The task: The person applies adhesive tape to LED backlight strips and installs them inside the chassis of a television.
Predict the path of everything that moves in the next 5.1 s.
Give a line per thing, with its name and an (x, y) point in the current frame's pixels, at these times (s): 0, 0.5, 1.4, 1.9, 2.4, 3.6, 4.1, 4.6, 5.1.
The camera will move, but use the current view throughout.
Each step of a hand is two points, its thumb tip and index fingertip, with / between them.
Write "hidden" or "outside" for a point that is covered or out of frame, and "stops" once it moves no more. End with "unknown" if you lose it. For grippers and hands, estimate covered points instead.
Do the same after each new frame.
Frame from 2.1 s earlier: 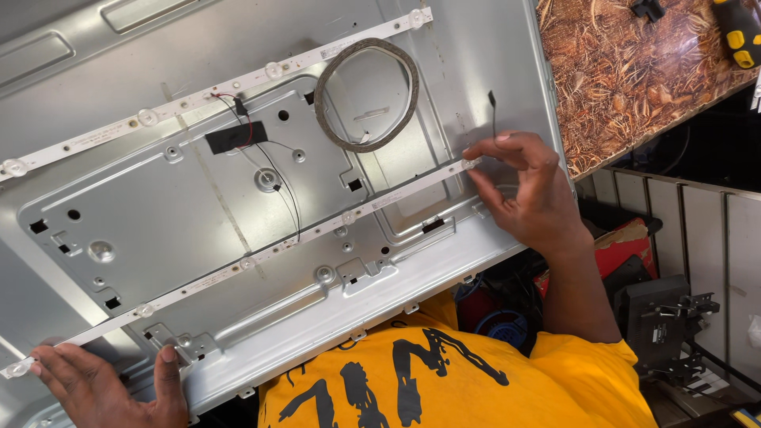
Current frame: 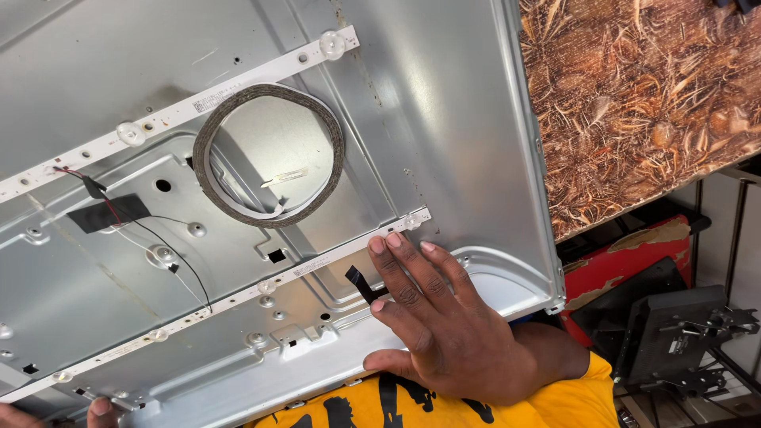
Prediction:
white LED backlight strip: (214, 309) (212, 309) (229, 300) (181, 324) (158, 346) (155, 329) (150, 337) stops
short piece of double-sided tape: (359, 283) (369, 281) (352, 285) (342, 287) outside outside (107, 411) stops
right hand: (355, 368)/(372, 302) (357, 360)/(385, 310) (373, 350)/(394, 301) (342, 344)/(351, 289) outside outside (119, 420)/(143, 401) (112, 421)/(140, 400) (104, 424)/(137, 397)

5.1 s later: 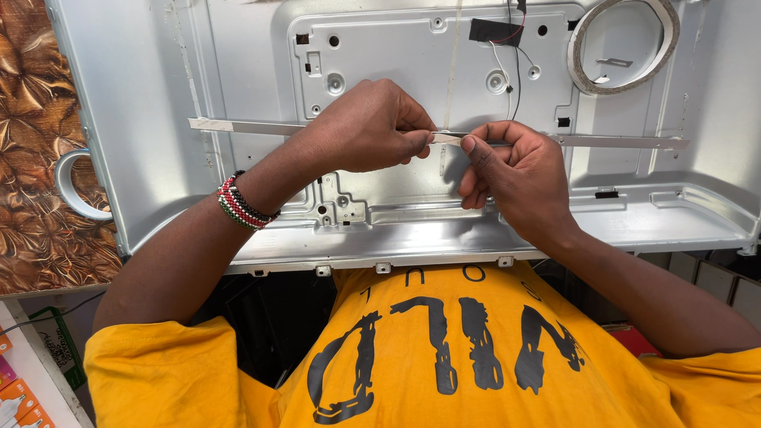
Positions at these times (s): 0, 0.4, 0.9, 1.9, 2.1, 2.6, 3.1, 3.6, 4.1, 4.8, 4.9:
roll of double-sided tape: (623, 44) (623, 44) (623, 44) (623, 44) (623, 44) (623, 44) (623, 44) (612, 28) (626, 32) (553, 131) (534, 164)
left hand: (426, 135)/(423, 159) (433, 134)/(425, 159) (437, 135)/(426, 158) (437, 137)/(432, 159) (434, 137)/(435, 150) (438, 138)/(440, 144) (466, 117)/(458, 103) (566, 29)/(581, 12) (583, 53)/(604, 47) (551, 195)/(603, 114) (540, 249)/(572, 146)
right hand: (466, 139)/(464, 148) (465, 139)/(464, 147) (464, 139)/(466, 146) (464, 140)/(473, 144) (464, 141)/(485, 138) (572, 119)/(583, 112) (657, 44)/(658, 30) (620, 49)/(625, 41) (635, 47)/(636, 38) (610, 54)/(614, 58) (610, 55)/(619, 64)

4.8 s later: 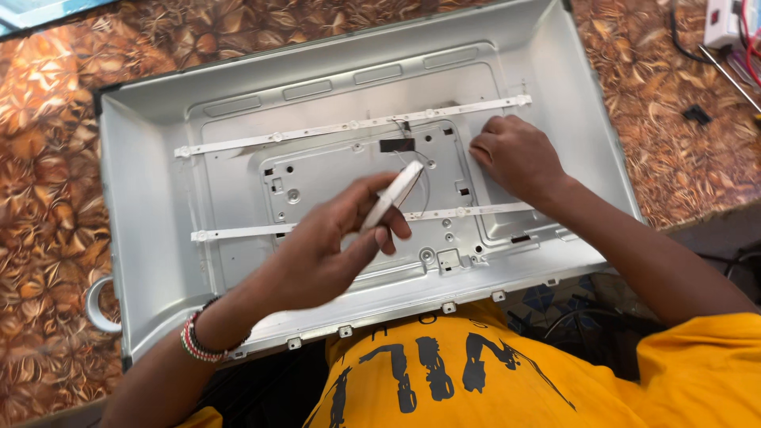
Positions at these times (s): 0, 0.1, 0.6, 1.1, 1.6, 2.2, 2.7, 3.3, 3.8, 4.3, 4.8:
roll of double-sided tape: (392, 197) (379, 216) (382, 269) (383, 299) (386, 225) (380, 225) (366, 312) (356, 335) (351, 337) (355, 322) (385, 275)
small metal scalpel blade: hidden hidden hidden hidden hidden hidden hidden hidden (383, 335) (391, 333) (399, 332)
left hand: (386, 230)/(406, 184) (374, 256)/(392, 203) (364, 293)/(399, 266) (375, 310)/(374, 280) (377, 281)/(359, 263) (370, 284)/(356, 270) (356, 298)/(350, 290) (350, 304)/(339, 309) (349, 299)/(342, 310) (351, 287)/(343, 293) (341, 291)/(329, 234)
right hand: (472, 148)/(478, 149) (473, 149)/(482, 152) (461, 212)/(450, 208) (410, 327)/(400, 306) (397, 291)/(396, 275) (392, 292)/(390, 274) (377, 326)/(385, 323) (423, 315)/(403, 298) (396, 341)/(390, 325) (415, 364)/(406, 358) (408, 329)/(402, 320)

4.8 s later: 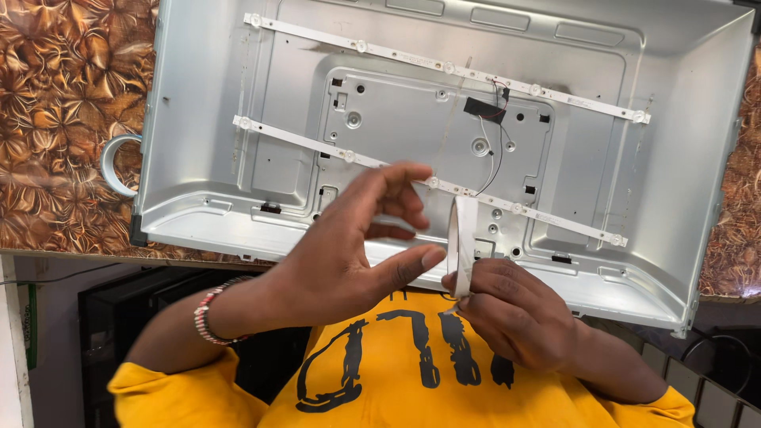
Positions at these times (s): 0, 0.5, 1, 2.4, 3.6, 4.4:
roll of double-sided tape: (461, 247) (452, 227) (425, 301) (426, 321) (428, 331) (562, 114)
small metal scalpel blade: (452, 310) (437, 279) (449, 317) (450, 314) (437, 406) (585, 156)
short piece of double-sided tape: hidden hidden hidden (441, 271) (407, 236) (461, 206)
left hand: (437, 256)/(433, 184) (438, 252)/(443, 226) (429, 286)/(423, 278) (425, 309)/(424, 297) (409, 287)/(411, 259) (455, 266)/(474, 227)
right hand: (466, 312)/(466, 302) (450, 289)/(452, 277) (471, 320)/(465, 308) (466, 327)/(460, 310) (472, 396)/(453, 396) (604, 157)/(605, 153)

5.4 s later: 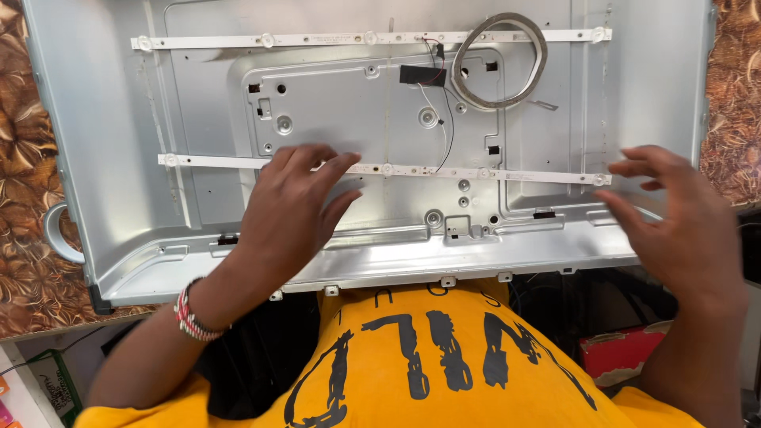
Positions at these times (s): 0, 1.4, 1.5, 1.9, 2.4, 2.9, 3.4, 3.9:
white LED backlight strip: (386, 170) (369, 142) (370, 141) (380, 141) stops
short piece of double-sided tape: hidden (643, 160) (606, 169) (599, 157) stops
left hand: (359, 191)/(355, 160) (563, 153)/(572, 158) (572, 144)/(579, 153) (594, 147)/(588, 146) (600, 139)/(585, 149) (585, 157)/(582, 151) (580, 159)/(582, 151) (586, 154)/(583, 152)
right hand: (599, 199)/(629, 155) (682, 178)/(670, 165) (652, 178)/(636, 171) (618, 166)/(611, 162) (619, 169)/(606, 169) (616, 167)/(607, 167) stops

